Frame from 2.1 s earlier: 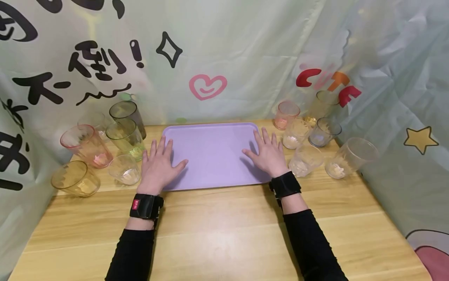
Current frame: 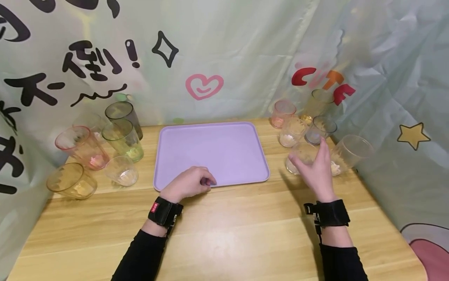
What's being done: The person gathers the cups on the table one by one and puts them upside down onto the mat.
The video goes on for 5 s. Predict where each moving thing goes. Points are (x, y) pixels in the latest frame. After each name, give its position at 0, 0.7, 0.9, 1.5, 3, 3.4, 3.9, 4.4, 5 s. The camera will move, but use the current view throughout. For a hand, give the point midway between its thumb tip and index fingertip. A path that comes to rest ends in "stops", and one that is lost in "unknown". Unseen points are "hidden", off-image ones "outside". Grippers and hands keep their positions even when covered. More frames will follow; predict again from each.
small clear cup: (301, 158) (302, 159) (302, 158) (293, 154) (213, 149) (208, 151) (204, 149) (196, 139) (178, 119)
left hand: (215, 188) (215, 188) (215, 188) (214, 188) (211, 156) (208, 157) (205, 154) (197, 143) (182, 114)
right hand: (313, 147) (315, 155) (312, 157) (301, 151) (225, 148) (219, 154) (219, 151) (245, 138) (266, 149)

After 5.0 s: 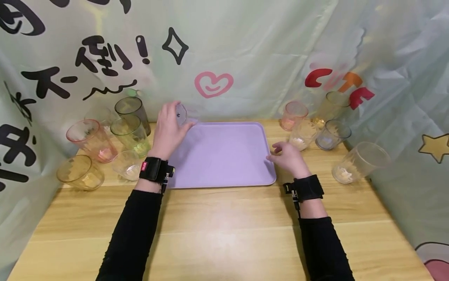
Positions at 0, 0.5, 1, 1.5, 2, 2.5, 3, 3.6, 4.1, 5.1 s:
small clear cup: (184, 118) (180, 117) (181, 125) (179, 125) stops
left hand: (190, 112) (187, 109) (188, 117) (187, 119) (186, 119) (188, 118) (211, 141) (230, 173) (232, 185) (230, 188)
right hand: (274, 151) (275, 156) (275, 157) (275, 157) (275, 158) (275, 148) (284, 130) (316, 124) (318, 131) (311, 135)

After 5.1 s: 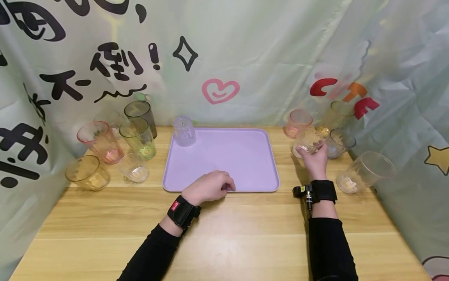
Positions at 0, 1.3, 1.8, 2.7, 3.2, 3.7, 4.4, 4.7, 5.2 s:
clear faceted cup: (307, 141) (293, 132) (271, 139) (232, 147) (230, 148) (227, 146) (210, 137) (202, 135) (188, 134)
left hand: (234, 192) (234, 190) (238, 164) (232, 151) (232, 152) (229, 149) (212, 140) (204, 137) (189, 133)
right hand: (315, 142) (303, 134) (281, 133) (244, 144) (241, 146) (248, 141) (272, 142) (277, 149) (278, 158)

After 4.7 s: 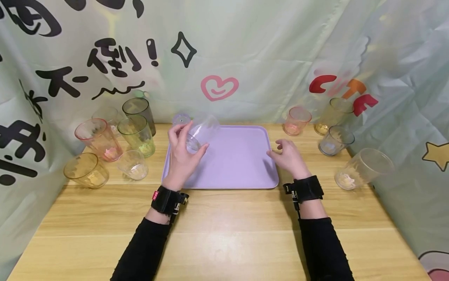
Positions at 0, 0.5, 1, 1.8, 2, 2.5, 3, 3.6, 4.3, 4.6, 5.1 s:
clear faceted cup: (201, 133) (187, 132) (183, 131) (180, 136) (180, 138) (180, 144) stops
left hand: (203, 134) (188, 130) (184, 129) (182, 132) (183, 135) (184, 139) (185, 140) (188, 133) (232, 165) (240, 183) (238, 189)
right hand: (276, 147) (277, 155) (278, 156) (278, 156) (278, 156) (278, 156) (278, 156) (278, 148) (306, 129) (312, 121) (311, 116)

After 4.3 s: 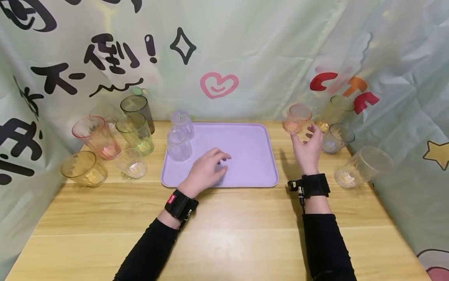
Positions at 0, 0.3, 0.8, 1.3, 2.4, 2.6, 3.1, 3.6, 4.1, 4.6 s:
small pink cup: (297, 119) (297, 119) (297, 119) (297, 119) (293, 115) (289, 115) (265, 123) (246, 132) (230, 141) (226, 146)
left hand: (232, 164) (240, 182) (238, 188) (238, 188) (236, 188) (236, 188) (231, 189) (230, 163) (225, 147) (227, 148)
right hand: (307, 127) (313, 120) (311, 114) (305, 115) (304, 112) (298, 114) (279, 119) (260, 127) (245, 136) (236, 142)

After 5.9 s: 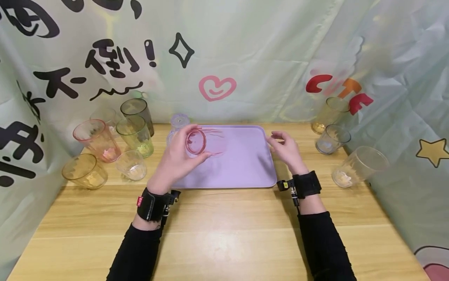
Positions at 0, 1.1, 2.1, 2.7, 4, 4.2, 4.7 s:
small pink cup: (205, 141) (182, 157) (177, 170) (176, 170) (174, 166) stops
left hand: (207, 141) (188, 150) (179, 164) (180, 166) (214, 146) (224, 155) (234, 172)
right hand: (274, 135) (274, 157) (274, 157) (274, 157) (301, 125) (316, 124) (334, 129)

